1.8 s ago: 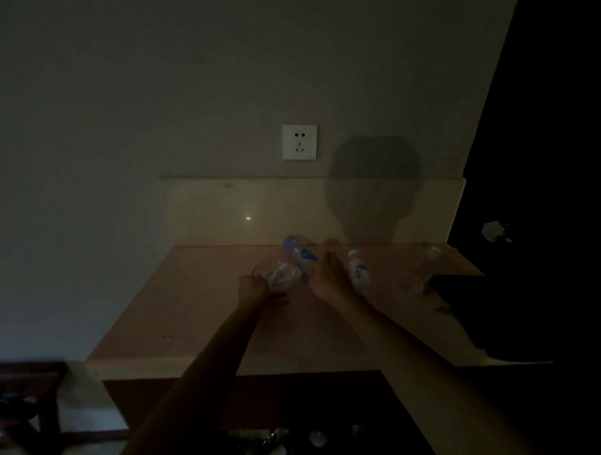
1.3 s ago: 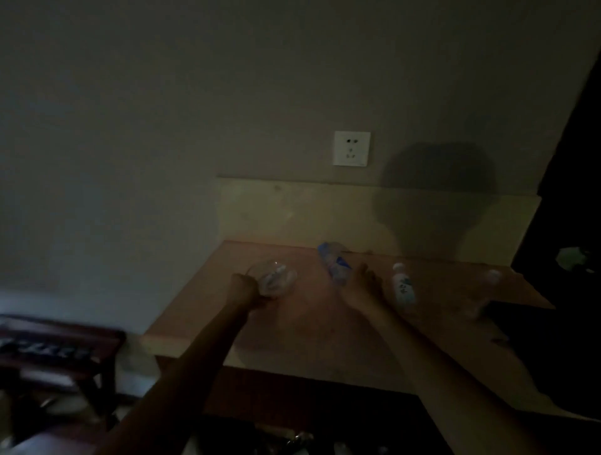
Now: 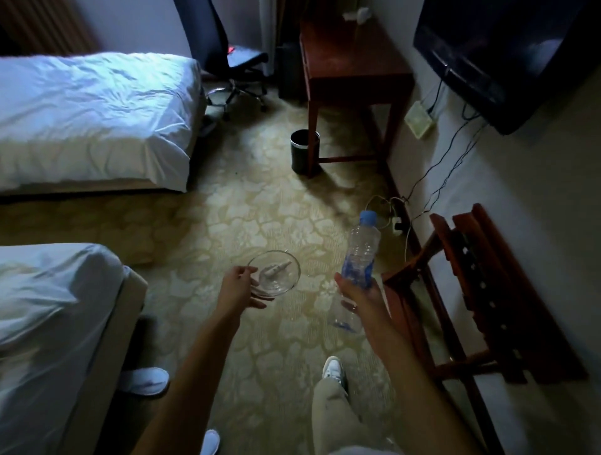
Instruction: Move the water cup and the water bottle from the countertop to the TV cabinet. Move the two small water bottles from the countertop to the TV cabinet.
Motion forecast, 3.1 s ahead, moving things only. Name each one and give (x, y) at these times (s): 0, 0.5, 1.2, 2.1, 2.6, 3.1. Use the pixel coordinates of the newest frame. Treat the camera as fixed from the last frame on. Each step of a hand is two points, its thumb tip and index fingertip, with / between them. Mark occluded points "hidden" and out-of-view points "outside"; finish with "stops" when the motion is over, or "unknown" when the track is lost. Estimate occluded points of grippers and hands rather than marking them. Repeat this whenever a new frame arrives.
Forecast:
clear plastic cup: (273, 275) (272, 143) (296, 71) (340, 75) (340, 62) (340, 48)
water bottle with blue cap: (356, 270) (327, 130) (327, 57) (352, 54) stops
left hand: (249, 272)/(257, 270) (255, 141)/(261, 143) (285, 60)/(289, 65) (337, 60)/(338, 64) unknown
right hand: (335, 278)/(343, 272) (313, 139)/(318, 138) (318, 57)/(325, 68) (339, 57)/(350, 61) (337, 59)/(350, 63) (296, 89)/(298, 97)

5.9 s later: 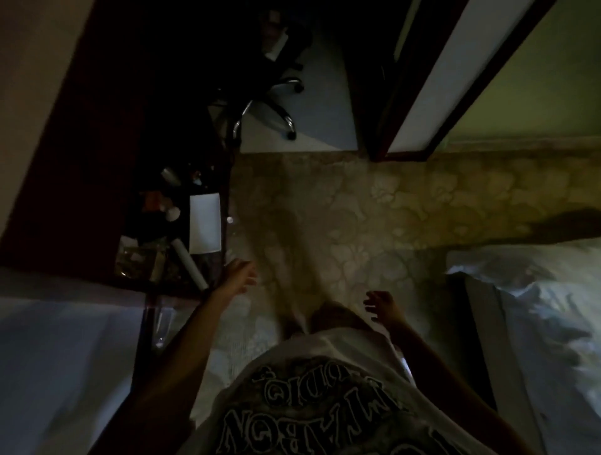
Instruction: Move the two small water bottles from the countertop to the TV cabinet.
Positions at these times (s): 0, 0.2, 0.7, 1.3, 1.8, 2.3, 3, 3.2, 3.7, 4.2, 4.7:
small white-capped bottle with blue and white label: hidden hidden outside outside outside (305, 207) outside outside outside hidden hidden
small white-capped bottle with red and white label: hidden hidden outside outside outside (242, 188) outside outside outside hidden hidden
left hand: (251, 263)/(255, 268) (244, 180)/(243, 187) outside outside outside (303, 194)/(302, 216) outside outside outside unknown
right hand: (369, 294)/(368, 298) (327, 192)/(325, 196) outside outside outside (259, 185)/(239, 206) outside outside outside unknown

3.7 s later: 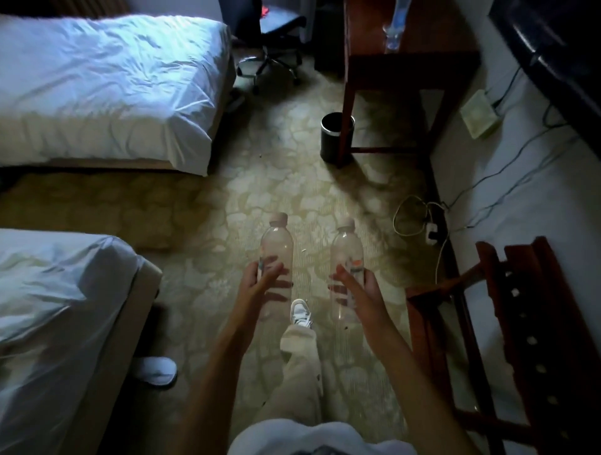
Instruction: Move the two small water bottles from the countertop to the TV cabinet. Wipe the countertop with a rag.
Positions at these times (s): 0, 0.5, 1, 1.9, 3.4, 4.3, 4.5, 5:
small white-capped bottle with blue and white label: (275, 265) (298, 88) (330, 20) (361, 15) (367, 18) hidden hidden hidden
small white-capped bottle with red and white label: (347, 270) (354, 84) (369, 21) (366, 19) (370, 35) hidden hidden hidden
left hand: (282, 265)/(279, 259) (304, 80)/(300, 87) (336, 13)/(331, 22) (355, 21)/(364, 14) (317, 84)/(314, 79) (315, 164)/(315, 165) (306, 211)/(308, 212) (288, 383)/(289, 382)
right hand: (335, 269)/(341, 264) (345, 82)/(354, 88) (363, 13)/(369, 30) (354, 23)/(372, 24) (279, 100)/(275, 100) (232, 188)/(233, 191) (216, 206)/(217, 208) (178, 316)/(184, 314)

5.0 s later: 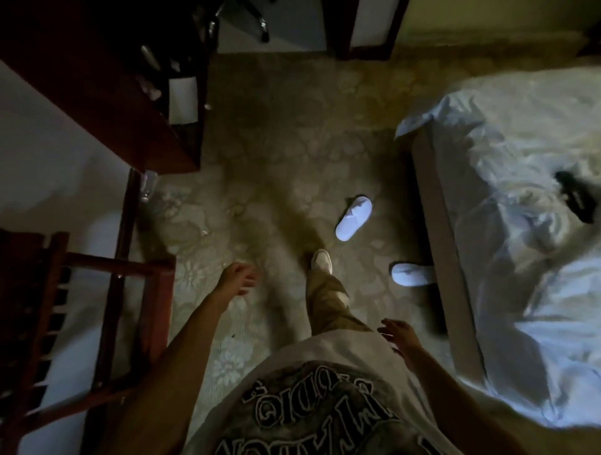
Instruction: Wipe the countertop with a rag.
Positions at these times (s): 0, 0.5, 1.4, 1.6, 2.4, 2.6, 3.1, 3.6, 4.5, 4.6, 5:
left hand: (252, 270)/(253, 272) (233, 175)/(237, 186) outside outside outside outside outside outside outside outside outside
right hand: (385, 322)/(382, 326) (330, 120)/(325, 124) outside outside outside outside outside outside outside outside outside

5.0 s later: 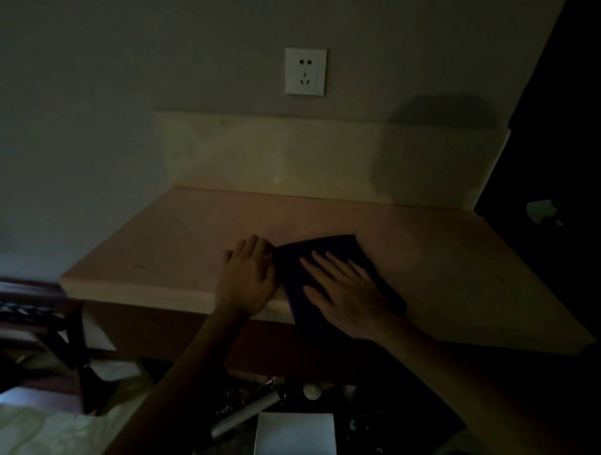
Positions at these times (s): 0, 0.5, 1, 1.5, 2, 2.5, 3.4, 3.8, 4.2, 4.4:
dark blue rag: (336, 286) (297, 215) (268, 272) (251, 210) (195, 274) (196, 203) (133, 237) (179, 199) (222, 204) (312, 211)
left hand: (275, 260)/(272, 258) (218, 265)/(226, 252) (211, 253)/(217, 247) (160, 257)/(171, 248) (135, 253)/(147, 236) (113, 252)/(126, 245) (72, 232)/(72, 230) (134, 237)/(138, 228) (210, 255)/(214, 244) (278, 257)/(284, 242)
right hand: (306, 284)/(303, 256) (275, 210)/(280, 198) (238, 271)/(239, 246) (228, 207)/(236, 196) (166, 273)/(177, 246) (175, 198)/(184, 189) (99, 239)/(119, 218) (153, 200)/(166, 186) (200, 207)/(205, 192) (295, 211)/(292, 197)

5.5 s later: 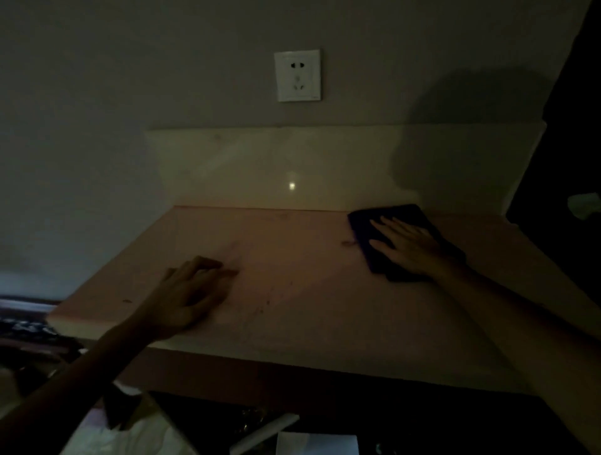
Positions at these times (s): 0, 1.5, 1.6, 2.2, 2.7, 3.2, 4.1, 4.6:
dark blue rag: (401, 242) (402, 235) (464, 247) (418, 272) (203, 234) (246, 255) (509, 325) (153, 284)
left hand: (223, 290)/(235, 272) (284, 298)/(292, 281) (283, 298)/(291, 280) (186, 293)/(192, 280) (146, 294)/(152, 284) (160, 292)/(155, 291) (256, 299)/(258, 295) outside
right hand: (372, 241)/(374, 220) (378, 239)/(375, 216) (431, 246)/(432, 223) (382, 271)/(384, 244) (173, 238)/(177, 221) (220, 262)/(220, 241) (456, 311)/(464, 278) (107, 287)/(133, 259)

